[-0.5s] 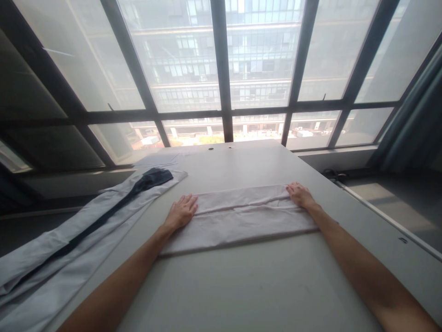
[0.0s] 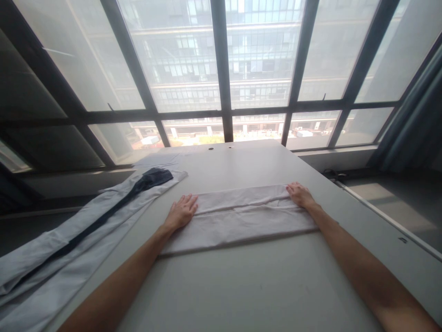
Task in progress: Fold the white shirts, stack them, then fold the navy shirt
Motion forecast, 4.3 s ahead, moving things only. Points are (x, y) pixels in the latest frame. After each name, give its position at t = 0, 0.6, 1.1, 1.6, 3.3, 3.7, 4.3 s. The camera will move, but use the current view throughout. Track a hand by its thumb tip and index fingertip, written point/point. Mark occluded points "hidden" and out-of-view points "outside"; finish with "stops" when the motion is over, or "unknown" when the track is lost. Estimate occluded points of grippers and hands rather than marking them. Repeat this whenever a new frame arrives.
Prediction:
white shirt: (242, 217) (242, 217) (243, 214) (241, 214) (232, 216) stops
left hand: (196, 205)/(197, 197) (196, 205)/(196, 197) (264, 207)/(264, 193) (286, 211)/(283, 198) (265, 191)/(262, 188) (258, 192)/(253, 180) (279, 237)/(283, 212)
right hand: (287, 188)/(287, 188) (303, 189)/(307, 192) (303, 196)/(309, 197) (308, 197)/(304, 194) (278, 182)/(275, 181) (266, 195)/(263, 188) (288, 221)/(281, 205)

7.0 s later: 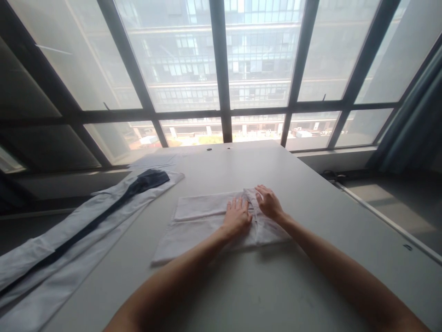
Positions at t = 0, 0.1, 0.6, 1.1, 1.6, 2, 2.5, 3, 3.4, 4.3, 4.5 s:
left hand: (250, 214)/(248, 201) (249, 211)/(248, 198) (254, 211)/(255, 200) (254, 211)/(255, 200) (253, 212)/(255, 200) (254, 212)/(256, 200) (238, 203)/(233, 194) unknown
right hand: (257, 193)/(254, 187) (261, 191)/(259, 184) (264, 196)/(264, 189) (270, 188)/(269, 180) (269, 194)/(268, 188) (258, 204)/(255, 197) (259, 204)/(255, 198) (249, 210)/(247, 200) (253, 207)/(248, 197) (254, 201)/(249, 196) (257, 202)/(252, 196)

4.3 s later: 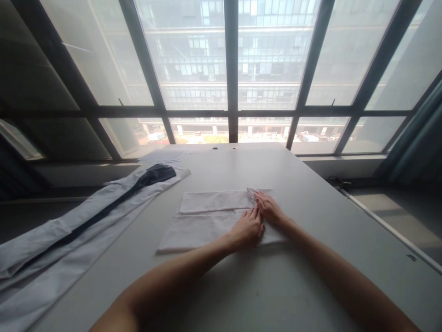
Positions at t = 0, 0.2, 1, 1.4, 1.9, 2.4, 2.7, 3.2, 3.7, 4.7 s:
white shirt: (228, 218) (228, 218) (228, 218) (228, 218) (225, 221) (229, 219) (237, 218) (246, 218) stops
left hand: (264, 225)/(264, 210) (256, 204)/(260, 201) (227, 196)/(224, 188) (176, 210)/(175, 206) (184, 213)/(181, 216) (191, 199)/(191, 194) (208, 194)/(206, 180) (244, 203)/(242, 193) (215, 252)/(223, 221) (218, 215)/(225, 212)
right hand: (257, 200)/(252, 195) (260, 201)/(255, 196) (255, 205)/(253, 196) (256, 206)/(254, 198) (256, 206)/(254, 198) (256, 206)/(254, 198) (255, 206)/(254, 198) (255, 206)/(253, 198) (249, 212)/(245, 207) (235, 245)/(242, 247)

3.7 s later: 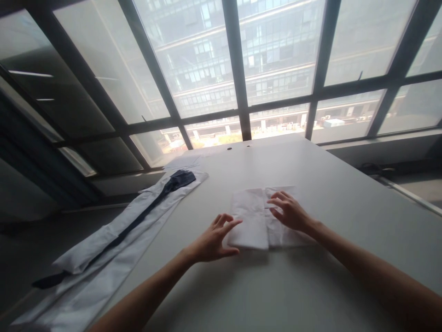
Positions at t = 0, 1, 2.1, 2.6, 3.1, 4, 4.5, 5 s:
left hand: (239, 253)/(244, 222) (238, 216)/(245, 213) (272, 224)/(271, 208) (262, 202)/(258, 191) (266, 201)/(264, 190) (259, 198)/(250, 190) (267, 201)/(258, 189) (270, 206)/(265, 194)
right hand: (270, 211)/(265, 206) (259, 247)/(266, 248) (289, 197)/(286, 191) (274, 208)/(270, 194) (273, 207)/(271, 193) (274, 207)/(271, 193) (274, 207)/(271, 193) (281, 198)/(274, 191)

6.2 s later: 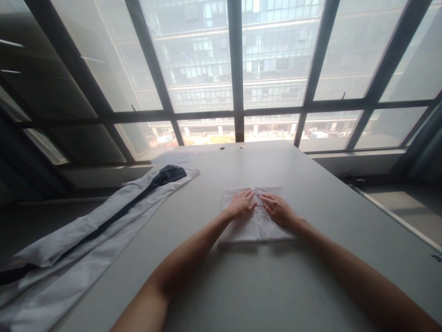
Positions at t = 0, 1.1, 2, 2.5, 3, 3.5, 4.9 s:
white shirt: (258, 214) (258, 214) (258, 214) (262, 211) (261, 211) (255, 210) (235, 214)
left hand: (256, 204)/(255, 194) (261, 237)/(257, 206) (261, 211)/(256, 197) (257, 203)/(256, 196) (253, 200)/(252, 192) (252, 201)/(252, 193) unknown
right hand: (264, 205)/(258, 198) (285, 190)/(285, 192) (290, 202)/(293, 204) (289, 199)/(282, 195) (280, 193)/(278, 187) (269, 190)/(270, 186) (245, 211)/(242, 202)

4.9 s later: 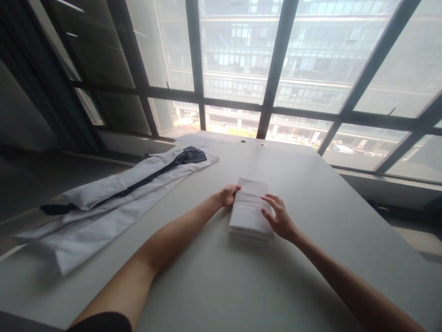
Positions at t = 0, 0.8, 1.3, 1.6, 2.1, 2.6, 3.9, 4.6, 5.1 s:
white shirt: (252, 208) (251, 209) (252, 208) (254, 211) (264, 215) (265, 216) (260, 209) stops
right hand: (263, 209)/(260, 199) (249, 233)/(244, 211) (252, 246)/(242, 231) (262, 220)/(260, 233) (262, 218)/(259, 206) (260, 224)/(264, 204) (287, 204)/(291, 199) (267, 209)/(274, 197) (266, 212)/(278, 200)

